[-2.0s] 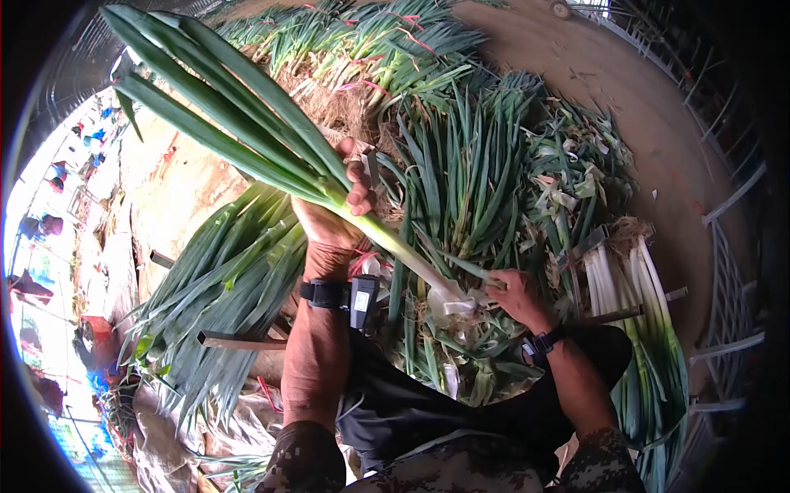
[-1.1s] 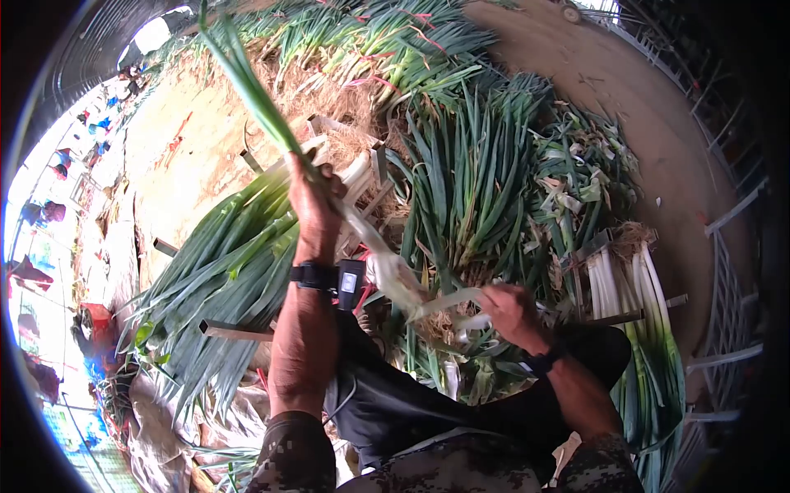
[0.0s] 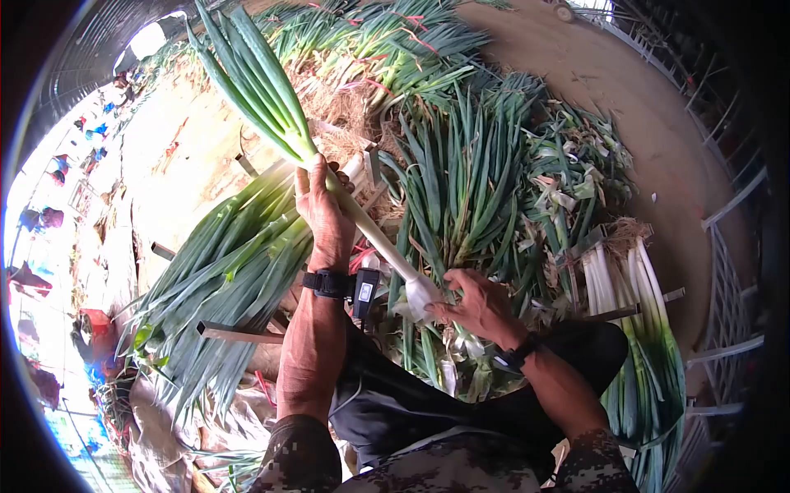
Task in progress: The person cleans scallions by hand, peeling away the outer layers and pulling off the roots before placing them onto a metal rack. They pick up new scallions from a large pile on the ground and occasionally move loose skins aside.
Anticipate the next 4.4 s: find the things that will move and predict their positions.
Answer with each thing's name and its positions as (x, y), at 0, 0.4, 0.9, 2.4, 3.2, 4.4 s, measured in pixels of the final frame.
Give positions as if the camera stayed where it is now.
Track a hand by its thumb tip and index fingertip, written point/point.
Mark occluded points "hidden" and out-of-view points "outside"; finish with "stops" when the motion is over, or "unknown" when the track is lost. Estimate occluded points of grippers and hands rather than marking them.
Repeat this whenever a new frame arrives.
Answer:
large scallion: (314, 160) (319, 165) (319, 187) (300, 167) (358, 151) (367, 160)
left hand: (319, 159)/(320, 159) (320, 159)/(323, 159) (323, 171)/(335, 179) (277, 163)/(300, 155) (331, 148)/(365, 139) (347, 159)/(376, 154)
right hand: (429, 310)/(457, 296) (419, 308)/(443, 313) (451, 344)/(472, 352) (450, 354)/(462, 353) (421, 259)/(427, 249) (432, 248)/(434, 238)

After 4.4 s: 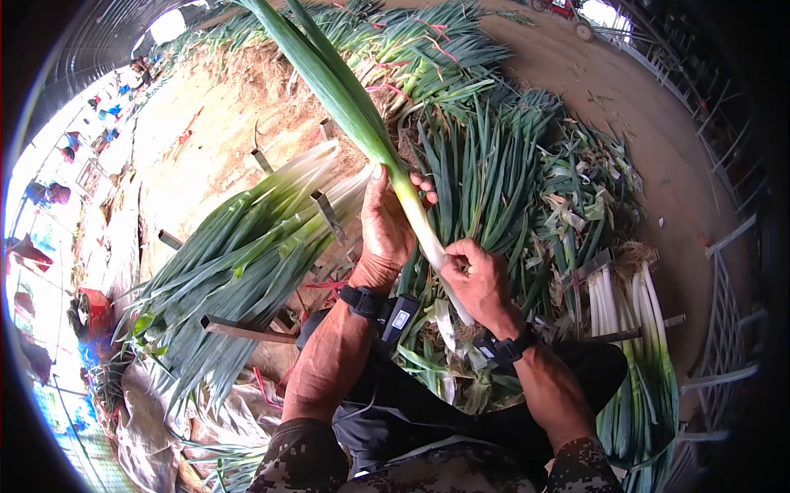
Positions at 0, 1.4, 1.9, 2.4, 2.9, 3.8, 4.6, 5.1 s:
large scallion: (393, 169) (329, 168) (329, 170) (305, 182) (304, 185) (320, 178) (322, 183) (329, 187)
left hand: (374, 166)/(403, 164) (306, 169)/(335, 138) (311, 167)/(343, 139) (296, 165)/(327, 139) (303, 167)/(320, 150) (289, 168)/(325, 152) (304, 166)/(345, 146) (293, 171)/(353, 147)
right hand: (449, 261)/(452, 252) (460, 292)/(460, 284) (463, 288)/(464, 283) (494, 305)/(497, 303) (460, 320)/(462, 315) (453, 313)/(453, 304) (482, 313)/(485, 309) (447, 333)/(456, 322)

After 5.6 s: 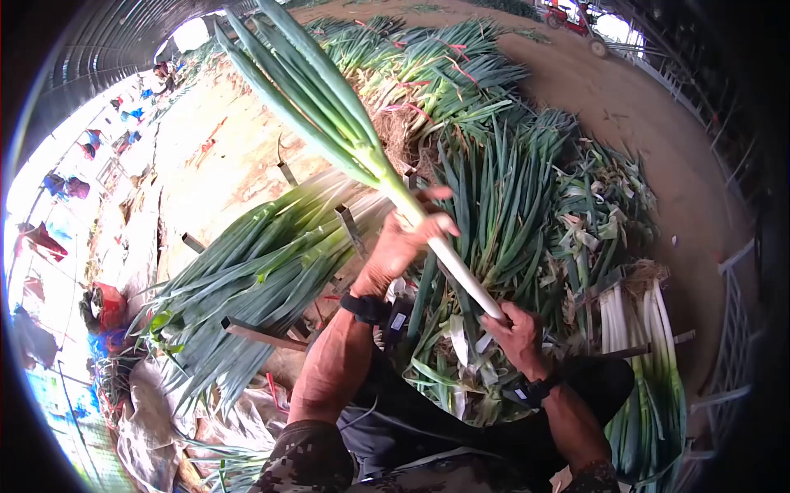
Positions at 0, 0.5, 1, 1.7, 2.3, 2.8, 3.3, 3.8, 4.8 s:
large scallion: (389, 182) (393, 194) (431, 202) (454, 201) (548, 283) (664, 316) (698, 373) (673, 377) (671, 355)
left hand: (448, 218)/(451, 196) (386, 184)/(415, 167) (456, 214)/(457, 204) (475, 210)/(465, 197) (537, 298)/(541, 262) (448, 243)/(442, 244) (436, 239)/(432, 240) (440, 249)/(434, 250) (471, 269)/(462, 260)
right hand: (486, 317)/(494, 309) (476, 337)/(476, 328) (481, 274)/(482, 262) (564, 286)/(562, 298) (561, 291)/(550, 244) (667, 329)/(665, 300) (694, 386)/(701, 365) (666, 390)/(674, 374) (651, 283)/(661, 275)

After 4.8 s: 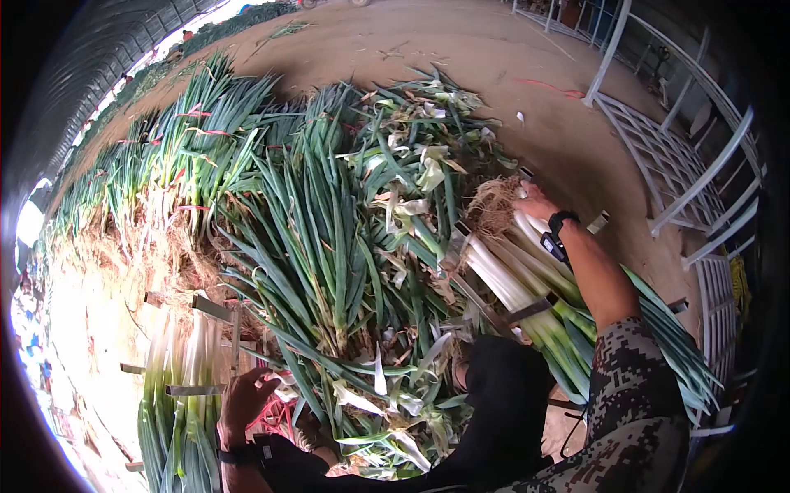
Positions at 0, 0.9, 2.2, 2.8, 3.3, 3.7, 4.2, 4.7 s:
large scallion: hidden hidden hidden (309, 323) (309, 323) (333, 323) (327, 293) (279, 295)
loose scallion skins and leaves: (377, 409) (377, 409) (377, 409) (388, 434) stops
left hand: (277, 383)/(269, 372) (311, 390)/(304, 373) (326, 369)/(318, 351) (419, 439)/(397, 418) (363, 376)/(345, 370) (367, 358)/(372, 357) (368, 408)/(325, 381) (218, 406)/(227, 394)
right hand: (512, 204)/(521, 182) (485, 221)/(489, 219) (321, 393)/(311, 379) (329, 355)/(320, 348) (348, 328)/(335, 318) (361, 293)/(347, 284) (308, 321)/(314, 309) (295, 322)/(296, 335)

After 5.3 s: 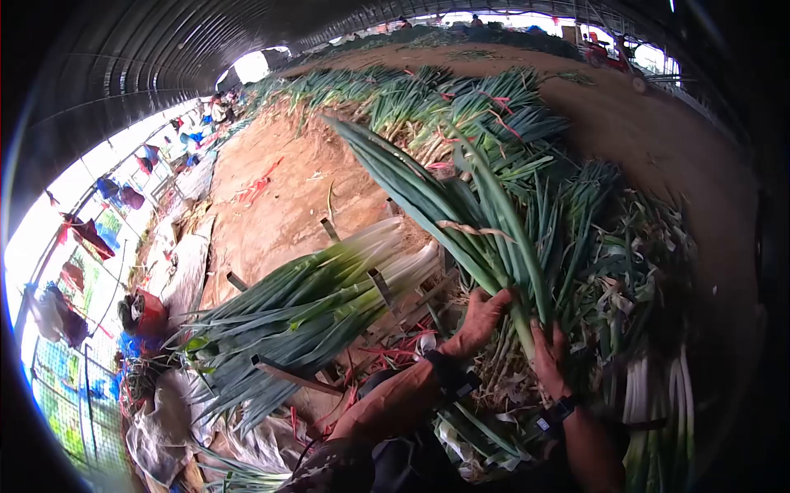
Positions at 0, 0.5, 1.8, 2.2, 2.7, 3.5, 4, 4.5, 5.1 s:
large scallion: (516, 302) (525, 315) (420, 250) (396, 261) (465, 281) (481, 290) (477, 292) (483, 273) (477, 281)
left hand: (511, 290)/(513, 284) (526, 308)/(527, 300) (418, 231)/(424, 245) (388, 233)/(407, 248) (445, 275)/(468, 287) (488, 299)/(502, 306) (478, 312)/(497, 312) (492, 348)/(494, 349) (476, 307)/(492, 306)
right hand: (536, 321)/(536, 313) (533, 328)/(526, 326) (488, 467)/(496, 461) (499, 381)/(506, 367) (466, 353)/(469, 350) (503, 362)/(509, 349) (501, 361)/(510, 344) (509, 354)/(511, 320) (496, 353)/(481, 353)

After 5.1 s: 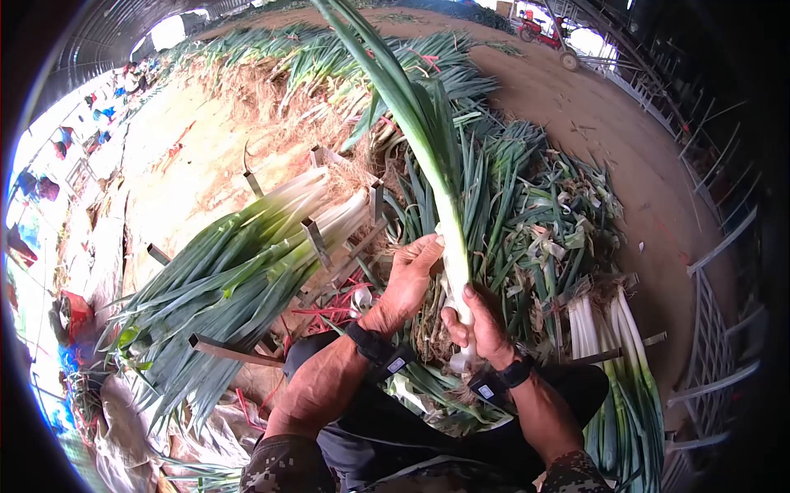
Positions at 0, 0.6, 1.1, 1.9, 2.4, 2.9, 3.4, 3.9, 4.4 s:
large scallion: (447, 210) (414, 228) (386, 232) (358, 222) (320, 207) (324, 220) (343, 216) (334, 217) (328, 211)
left hand: (438, 242)/(453, 241) (376, 203)/(425, 205) (348, 198)/(388, 200) (315, 194)/(345, 192) (283, 191)/(303, 182) (289, 197)/(312, 193) (311, 192)/(328, 187) (304, 195)/(324, 191) (295, 187)/(325, 176)
right hand: (468, 286)/(448, 290) (436, 298)/(433, 280) (442, 370)/(437, 368) (420, 340)/(427, 340) (420, 355)/(422, 339) (441, 373)/(447, 384) (457, 336)/(463, 311) (457, 350)/(463, 346) (463, 346)/(465, 337)

